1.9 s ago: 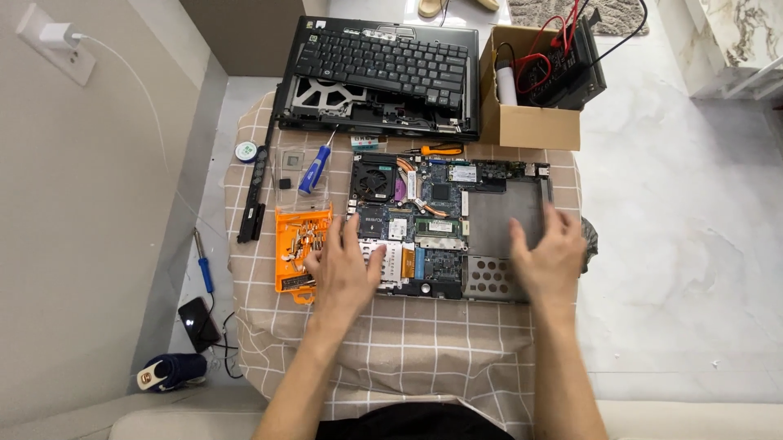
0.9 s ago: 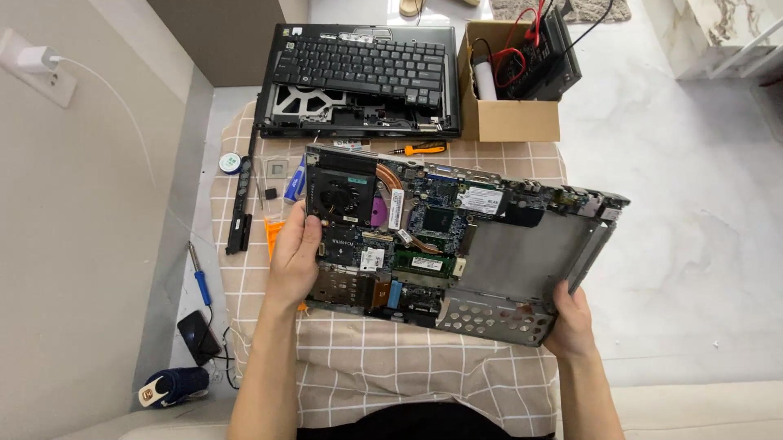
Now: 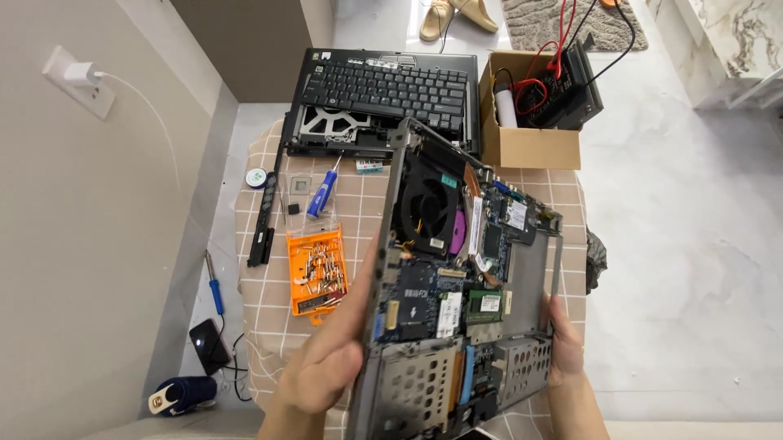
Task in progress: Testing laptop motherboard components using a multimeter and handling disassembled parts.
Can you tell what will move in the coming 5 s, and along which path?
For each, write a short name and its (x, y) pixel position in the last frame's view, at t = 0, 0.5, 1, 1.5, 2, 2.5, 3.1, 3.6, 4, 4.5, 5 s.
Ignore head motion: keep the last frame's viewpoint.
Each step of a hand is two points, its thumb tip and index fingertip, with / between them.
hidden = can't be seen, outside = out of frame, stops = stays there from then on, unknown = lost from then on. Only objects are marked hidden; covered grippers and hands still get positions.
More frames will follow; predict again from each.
laptop base with exposed motherboard: (462, 291) (470, 285) (462, 288) (462, 286) (464, 291) (463, 293) (453, 304) (445, 295) (458, 288) (468, 289) (467, 294)
left hand: (360, 347)/(394, 235) (379, 348)/(403, 222) (385, 390)/(374, 238) (400, 399)/(388, 237) (390, 389)/(391, 238) (382, 373)/(396, 253) (352, 360)/(376, 253) (336, 313)/(364, 250) (375, 267)/(366, 254) (386, 253)/(359, 271) (337, 202)/(318, 181)
right hand: (553, 295)/(525, 284) (548, 293)/(517, 285) (551, 293)/(519, 285) (547, 290)/(516, 282) (560, 298)/(530, 289) (554, 319)/(539, 295) (547, 319)/(542, 294) (538, 310)/(533, 294) (556, 299)/(552, 286) (546, 291)/(581, 278) (469, 246)/(461, 230)

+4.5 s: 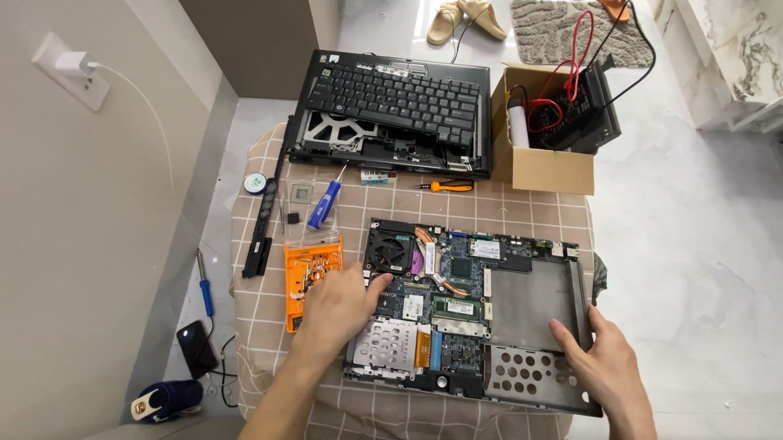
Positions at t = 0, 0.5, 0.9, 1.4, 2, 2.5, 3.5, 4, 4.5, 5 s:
blue-handled screwdriver: (325, 202) (329, 198) (327, 231) (326, 249) (328, 251) (329, 252) (333, 245) (336, 255) (340, 269) (348, 293)
black laptop keyboard: (393, 100) (393, 100) (393, 100) (393, 100) (388, 98) (387, 96) (306, 164) (518, 363) (541, 350) (525, 344)
laptop palmrest frame with touchpad: (388, 116) (388, 116) (388, 116) (388, 116) (385, 112) (383, 111) (284, 150) (392, 328) (443, 350) (444, 362)
left hand: (389, 275)/(359, 290) (339, 216)/(320, 193) (332, 248)/(330, 233) (332, 263)/(330, 242) (331, 265)/(330, 244) (333, 266)/(330, 245) (332, 265)/(329, 248) (231, 249)/(301, 223) (351, 317)/(341, 259) (378, 352)/(361, 294)
right hand: (555, 322)/(589, 309) (479, 275)/(469, 254) (427, 165)/(416, 173) (427, 160)/(422, 170) (425, 147)/(416, 155) (420, 144)/(425, 134) (429, 228)/(425, 183) (543, 340)/(545, 310) (598, 327)/(579, 321) (520, 351)/(538, 299)

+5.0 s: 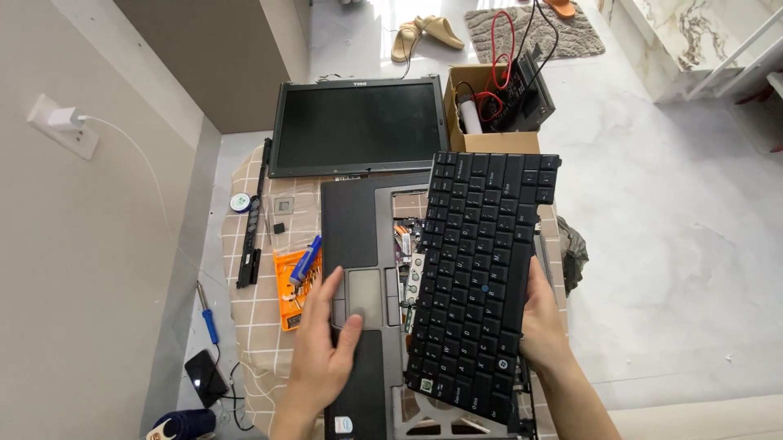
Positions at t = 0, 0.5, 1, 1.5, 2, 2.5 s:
black laptop keyboard: (477, 284) (484, 289) (481, 308) (248, 183) (309, 153) (328, 137)
laptop palmrest frame with touchpad: (414, 312) (417, 308) (435, 306) (507, 287) (680, 276) (654, 280)
left hand: (357, 314)/(340, 271) (469, 363)/(400, 268) (414, 306)/(417, 313) (237, 212)/(256, 223) (283, 159)/(274, 162) (396, 177)/(392, 159)
right hand: (483, 299)/(494, 253) (476, 320)/(507, 259) (526, 311)/(527, 270) (588, 281)/(590, 241) (592, 260)/(565, 222) (537, 270)/(506, 247)

